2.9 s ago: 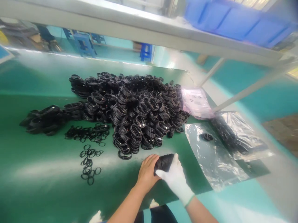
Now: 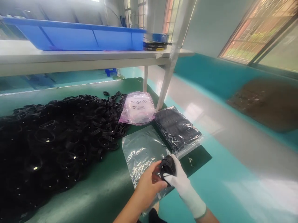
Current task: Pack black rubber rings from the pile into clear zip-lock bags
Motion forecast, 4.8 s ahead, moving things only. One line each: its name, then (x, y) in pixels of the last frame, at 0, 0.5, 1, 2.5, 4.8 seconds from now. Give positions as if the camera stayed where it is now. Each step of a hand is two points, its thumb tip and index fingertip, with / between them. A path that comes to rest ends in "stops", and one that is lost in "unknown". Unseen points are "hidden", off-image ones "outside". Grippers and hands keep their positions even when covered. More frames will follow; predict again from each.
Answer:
stack of black oval rings: (168, 168) (181, 186) (160, 164) (158, 167) (198, 189)
clear zip-lock bag: (145, 155) (145, 155) (145, 155) (145, 155) (150, 166)
left hand: (165, 183)/(161, 161) (162, 200)/(161, 185) (155, 173)/(156, 167) (158, 183)/(152, 163) (155, 189)/(157, 190)
right hand: (166, 172)/(173, 155) (185, 187)/(179, 173) (161, 171)/(168, 151) (158, 173)/(165, 152) (208, 190)/(186, 172)

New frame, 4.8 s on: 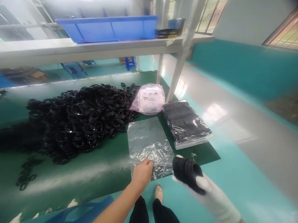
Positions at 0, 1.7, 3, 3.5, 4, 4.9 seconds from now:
stack of black oval rings: (187, 173) (149, 140) (150, 138) (151, 137) (151, 130) (151, 130)
clear zip-lock bag: (150, 149) (163, 155) (163, 157) (161, 155) (164, 153) (161, 152)
right hand: (194, 173)/(180, 159) (144, 142)/(152, 129) (143, 143)/(152, 128) (141, 155)/(137, 145) (139, 148)/(141, 143) (139, 147)/(138, 141)

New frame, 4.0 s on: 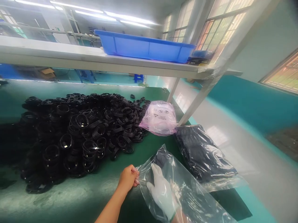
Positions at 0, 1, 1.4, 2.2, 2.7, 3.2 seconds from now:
clear zip-lock bag: (179, 193) (176, 190) (172, 180) (166, 181) (164, 179) (167, 183)
left hand: (138, 172)/(137, 173) (137, 161)/(134, 164) (161, 142)/(160, 143) (147, 148)/(148, 148) (142, 164)/(145, 152) (134, 163)/(138, 154)
right hand: (150, 181)/(152, 173) (151, 181)/(149, 170) (168, 164)/(171, 156) (154, 178)/(148, 168) (148, 171)/(150, 153) (153, 171)/(150, 158)

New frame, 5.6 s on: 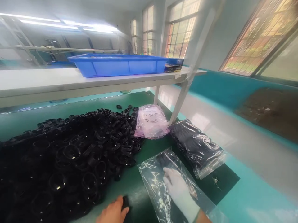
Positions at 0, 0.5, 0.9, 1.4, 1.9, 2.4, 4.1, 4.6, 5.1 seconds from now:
clear zip-lock bag: (175, 188) (175, 184) (175, 185) (183, 198) stops
stack of black oval rings: (125, 203) (125, 203) (125, 203) (125, 203) outside outside outside outside outside
small bunch of black rings: hidden hidden hidden hidden hidden hidden (50, 195) outside hidden
right hand: (164, 178)/(162, 170) (168, 175)/(163, 159) (166, 175)/(162, 159) (166, 197)/(161, 184) outside/(129, 214) outside outside/(123, 209) outside/(121, 216) outside/(118, 219)

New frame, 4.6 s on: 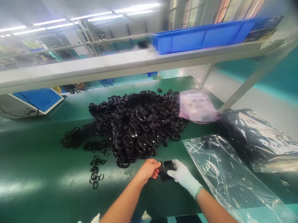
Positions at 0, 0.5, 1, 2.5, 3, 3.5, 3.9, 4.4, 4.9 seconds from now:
stack of black oval rings: (169, 170) (167, 170) (166, 169) (164, 169) (163, 170) (164, 170) (163, 172) (161, 171) (160, 171)
small bunch of black rings: hidden (151, 151) (161, 170) hidden hidden hidden hidden hidden hidden
small bunch of black rings: hidden hidden hidden hidden (140, 148) (139, 147) (156, 174) hidden hidden
left hand: (161, 160)/(158, 166) (153, 155)/(153, 158) (165, 183)/(163, 161) (162, 168)/(158, 172) (158, 167)/(156, 173) (143, 158)/(144, 158) (156, 169)/(154, 172) (156, 185)/(154, 164) (157, 184)/(156, 163)
right hand: (170, 171)/(170, 164) (167, 172)/(169, 165) (169, 167)/(169, 164) (165, 172)/(168, 165) (163, 175)/(169, 164) (163, 175)/(169, 164) (162, 175)/(169, 163) (160, 175)/(173, 160) (158, 174)/(173, 160)

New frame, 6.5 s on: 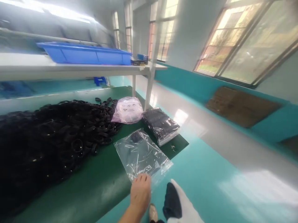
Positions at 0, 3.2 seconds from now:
stack of black oval rings: (172, 201) (127, 144)
left hand: (148, 184)/(150, 179) (120, 157)/(122, 159)
right hand: (172, 214)/(172, 181) (126, 161)/(126, 149)

